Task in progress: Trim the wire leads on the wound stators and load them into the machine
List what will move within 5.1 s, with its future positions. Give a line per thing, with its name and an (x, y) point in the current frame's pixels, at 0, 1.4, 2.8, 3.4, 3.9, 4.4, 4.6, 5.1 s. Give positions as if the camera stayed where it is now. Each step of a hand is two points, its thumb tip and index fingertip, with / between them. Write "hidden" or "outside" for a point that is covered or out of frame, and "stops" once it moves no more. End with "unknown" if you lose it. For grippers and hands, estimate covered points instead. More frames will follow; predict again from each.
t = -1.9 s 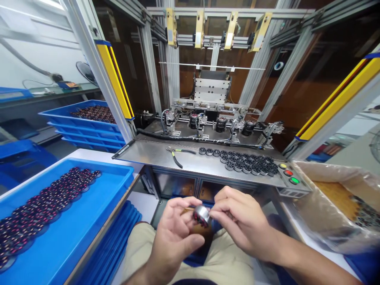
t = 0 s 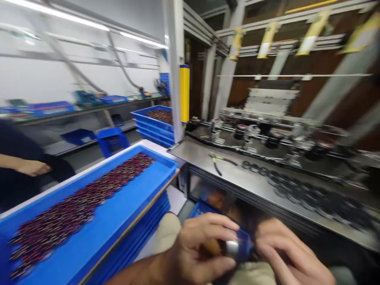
wound stator with red coils and metal rim: (239, 246) (240, 250) (229, 250) (222, 221) (201, 197) (189, 205) (192, 204) (196, 201)
left hand: (235, 269)/(243, 241) (229, 259)/(241, 247) (223, 265)/(236, 243) (216, 236)/(223, 216) (199, 201)/(203, 187) (183, 209)/(187, 193) (185, 208)/(189, 193) (196, 211)/(194, 190)

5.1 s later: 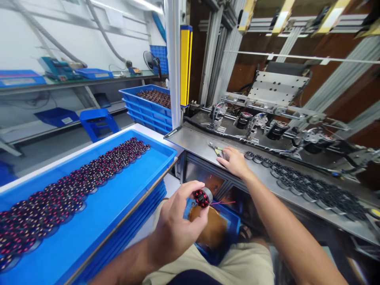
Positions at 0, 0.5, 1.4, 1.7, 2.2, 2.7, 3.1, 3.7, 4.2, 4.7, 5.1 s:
wound stator with red coils and metal rim: (202, 197) (199, 195) (203, 197) (202, 196) (219, 202) (226, 216) (223, 218) (223, 217) (226, 224) (224, 223) (217, 217)
wire cutters with green and black handles: (218, 151) (218, 151) (218, 151) (224, 148) (245, 259) (243, 262) (239, 257) (238, 259) (242, 257) (245, 253) (241, 253)
left hand: (202, 207)/(202, 185) (196, 201)/(197, 184) (200, 207)/(200, 185) (202, 200)/(202, 187) (217, 210)/(221, 199) (221, 226)/(230, 211) (217, 229)/(228, 216) (217, 228)/(229, 218) (220, 234)/(233, 227) (217, 235)/(232, 228) (211, 225)/(227, 227)
right hand: (218, 158)/(221, 152) (218, 158)/(220, 153) (218, 158)/(222, 150) (225, 149)/(225, 150) outside/(241, 251) outside/(242, 241) outside/(243, 242) (238, 284)/(236, 243) outside/(242, 240) (244, 279)/(245, 238) outside/(236, 242)

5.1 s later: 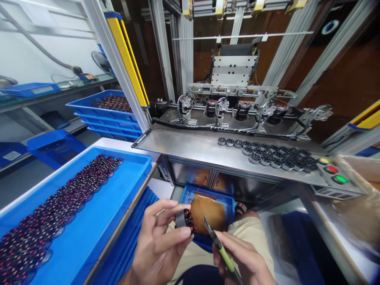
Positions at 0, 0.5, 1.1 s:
wound stator with red coils and metal rim: (184, 221) (191, 228) (193, 229)
left hand: (182, 230)/(189, 230) (187, 238)/(184, 218) (191, 241)/(191, 219)
right hand: (229, 277)/(212, 235) (226, 280)/(206, 230) (226, 276)/(210, 231)

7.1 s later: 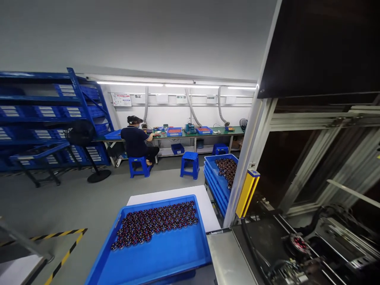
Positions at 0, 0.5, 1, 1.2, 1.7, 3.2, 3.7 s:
wire cutters with green and black handles: hidden hidden outside (259, 236) (275, 229) outside outside

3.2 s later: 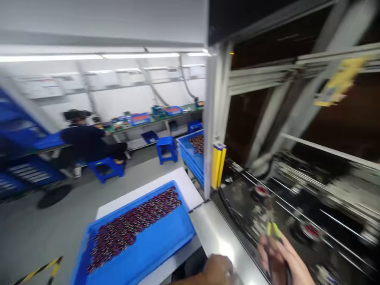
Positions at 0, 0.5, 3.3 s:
wire cutters with green and black handles: (273, 232) (285, 232) hidden
left hand: (231, 264)/(229, 260) (235, 269)/(228, 271) unknown
right hand: (265, 239)/(265, 228) (287, 226)/(281, 223) unknown

